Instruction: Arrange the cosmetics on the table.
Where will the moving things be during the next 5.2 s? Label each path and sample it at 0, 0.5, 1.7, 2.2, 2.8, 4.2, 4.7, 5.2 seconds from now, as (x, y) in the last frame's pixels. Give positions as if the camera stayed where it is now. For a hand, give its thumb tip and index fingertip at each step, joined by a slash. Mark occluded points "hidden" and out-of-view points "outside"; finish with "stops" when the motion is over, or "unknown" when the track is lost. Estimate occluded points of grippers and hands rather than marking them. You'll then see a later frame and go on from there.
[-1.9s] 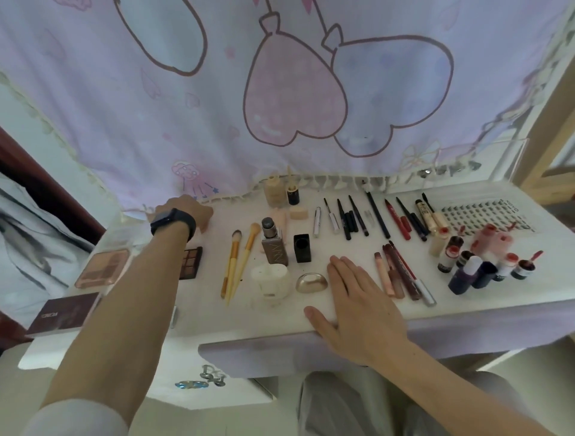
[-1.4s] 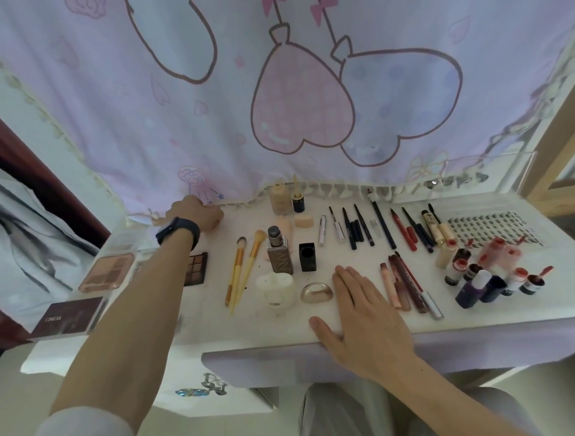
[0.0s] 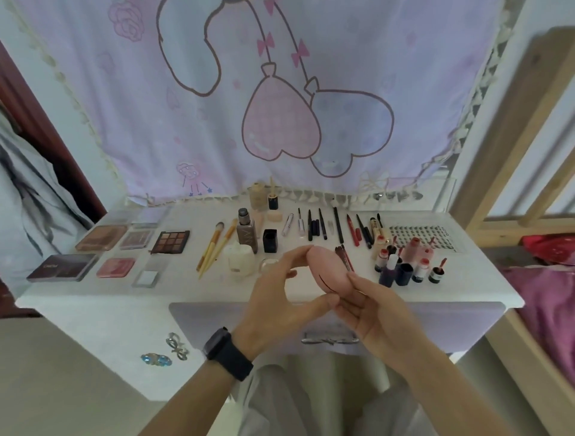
pink rounded powder compact: (329, 271) (329, 290) (330, 281) (330, 275) (328, 269) (315, 260) (323, 269) (317, 251)
left hand: (337, 298)/(317, 247) (337, 301)/(321, 273) (317, 264)/(328, 276) (324, 265)/(338, 275) (332, 262)/(333, 262) (303, 246)/(322, 256) (329, 265)/(320, 255) (324, 254)/(326, 246)
right hand: (350, 279)/(333, 282) (343, 304)/(333, 284) (334, 302)/(337, 279) (333, 289)/(333, 265) (337, 273)/(325, 251) (320, 275)/(311, 245) (323, 276)/(318, 244) (330, 255)/(314, 233)

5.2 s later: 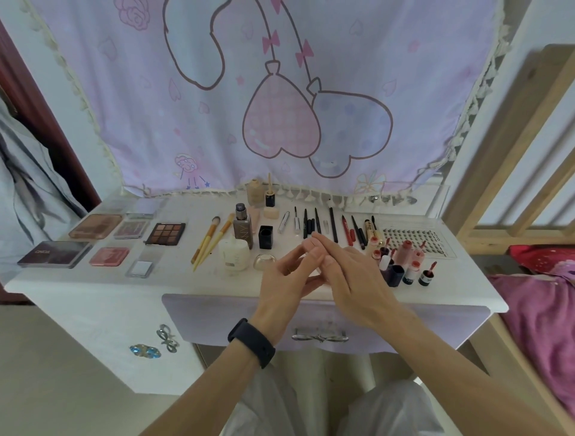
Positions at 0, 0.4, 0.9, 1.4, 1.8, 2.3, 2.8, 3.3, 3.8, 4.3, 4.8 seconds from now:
pink rounded powder compact: (313, 248) (317, 248) (311, 257) (304, 266) (298, 269) (274, 277) (174, 253) (146, 184) (177, 158) (189, 177) (190, 188)
left hand: (319, 251)/(322, 244) (294, 238)/(315, 246) (288, 251)/(291, 247) (312, 274)/(292, 252) (314, 288)/(282, 248) (282, 306)/(271, 265) (199, 278)/(186, 254) (172, 198)/(158, 202) (197, 173)/(177, 177) (203, 195)/(185, 190) (200, 198)/(184, 194)
right hand: (326, 252)/(311, 231) (340, 227)/(330, 237) (340, 233)/(322, 244) (332, 250)/(315, 253) (328, 250)/(313, 246) (295, 259)/(275, 260) (271, 282)/(283, 256) (248, 269)/(284, 231) stops

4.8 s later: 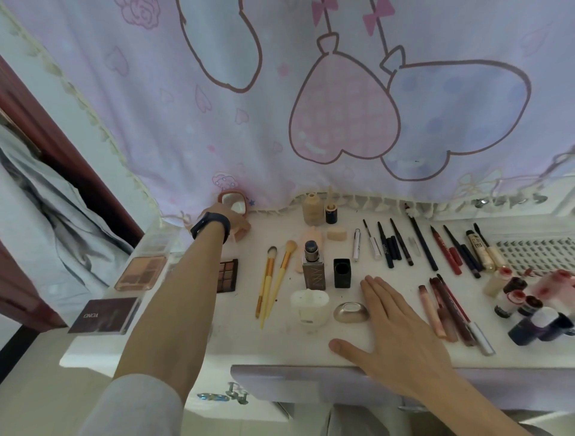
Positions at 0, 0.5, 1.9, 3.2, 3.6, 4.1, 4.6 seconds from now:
silver square mirrored compact: hidden hidden (221, 241) (492, 393) (497, 383) (512, 400) (494, 382)
left hand: (248, 224)/(228, 220) (178, 219)/(174, 228) (243, 260)/(191, 224) (500, 378)/(454, 348) (513, 385)/(513, 384) (531, 405)/(496, 360) (518, 402)/(490, 348)
right hand: (334, 337)/(366, 270) (334, 336)/(365, 270) (352, 334)/(366, 280) outside/(500, 396) outside/(506, 386) outside/(503, 351) outside/(488, 345)

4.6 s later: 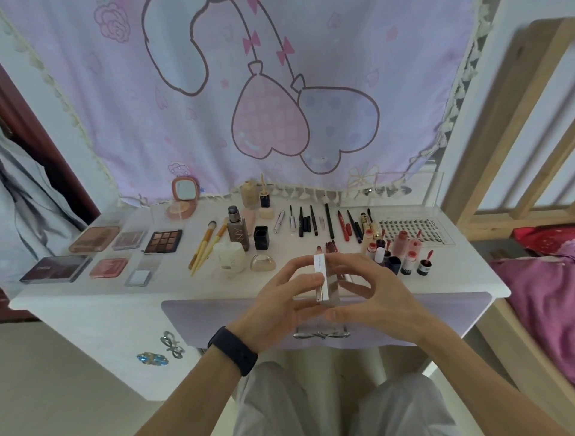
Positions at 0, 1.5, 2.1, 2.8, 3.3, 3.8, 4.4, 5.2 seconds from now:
silver square mirrored compact: (324, 279) (325, 277) (317, 274) (299, 249) (302, 248) (308, 254) (297, 260) (159, 286)
left hand: (325, 279)/(327, 260) (328, 280)/(321, 246) (328, 282)/(319, 246) (315, 258)/(285, 233) (320, 272)/(290, 228) (316, 280)/(303, 242) (306, 285)/(278, 240) (178, 315)/(166, 285)
right hand: (327, 315)/(324, 257) (323, 264)/(315, 244) (327, 281)/(312, 251) (319, 242)/(311, 220) (326, 231)/(312, 207) (339, 230)/(329, 211) (326, 241)/(317, 223) (261, 294)/(282, 257)

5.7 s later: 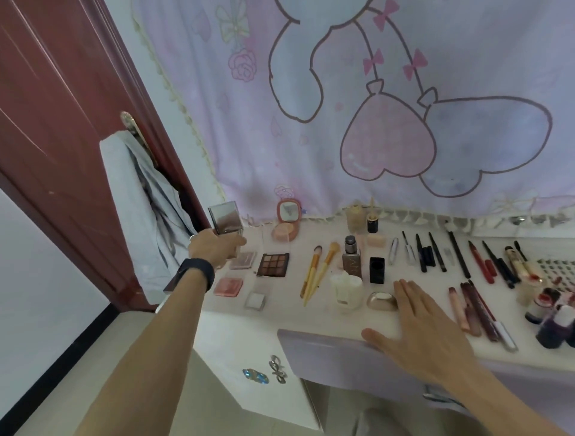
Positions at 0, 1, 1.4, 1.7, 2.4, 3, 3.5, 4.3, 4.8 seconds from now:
silver square mirrored compact: (226, 227) (259, 221) (259, 222) (258, 226) stops
clear four-shade eyeshadow palette: (243, 260) (243, 260) (243, 260) (243, 260) (246, 257) (255, 259) (423, 357) (489, 370) (497, 355)
left hand: (247, 239)/(231, 243) (264, 232)/(246, 225) (259, 233)/(245, 225) (243, 229)/(232, 225) (252, 256)/(239, 251) (268, 262)/(248, 246) (448, 391)/(421, 317) (493, 387)/(456, 332) (499, 383)/(481, 343)
right hand: (367, 325)/(400, 276) (365, 317)/(398, 285) (365, 316)/(397, 278) (367, 317)/(396, 276) (365, 317)/(396, 275) (368, 319)/(399, 276) (444, 353)/(432, 346) (523, 404)/(481, 356) (517, 371)/(499, 349)

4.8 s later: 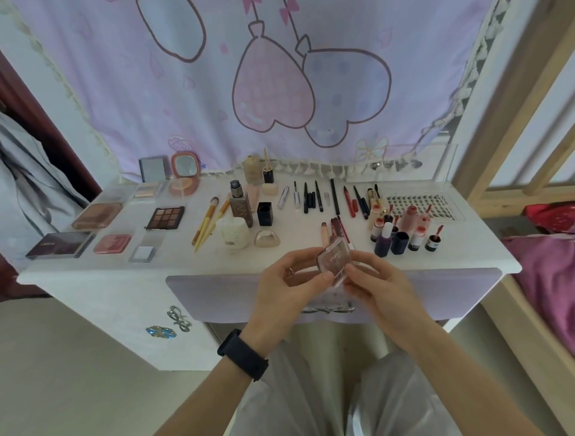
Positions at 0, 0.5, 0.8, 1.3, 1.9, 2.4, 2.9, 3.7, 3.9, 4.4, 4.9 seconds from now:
clear four-shade eyeshadow palette: (333, 260) (335, 265) (334, 275) (333, 274) (321, 268) (328, 271) (328, 262) (307, 254) (294, 255) (255, 272) (153, 255)
left hand: (330, 279)/(323, 253) (344, 288)/(333, 240) (346, 298)/(339, 246) (344, 298)/(331, 245) (330, 282)/(313, 241) (340, 300)/(330, 246) (336, 285)/(320, 236) (312, 276)/(296, 230) (305, 274)/(292, 229) (266, 289)/(256, 239) (172, 263)/(143, 234)
right hand: (347, 269)/(341, 258) (343, 271)/(330, 263) (335, 272)/(327, 262) (334, 272)/(325, 257) (331, 265)/(320, 256) (327, 274)/(321, 257) (328, 258)/(318, 254) (340, 222)/(323, 228) (331, 226)/(313, 230) (265, 243)/(254, 247) (271, 257)/(282, 232)

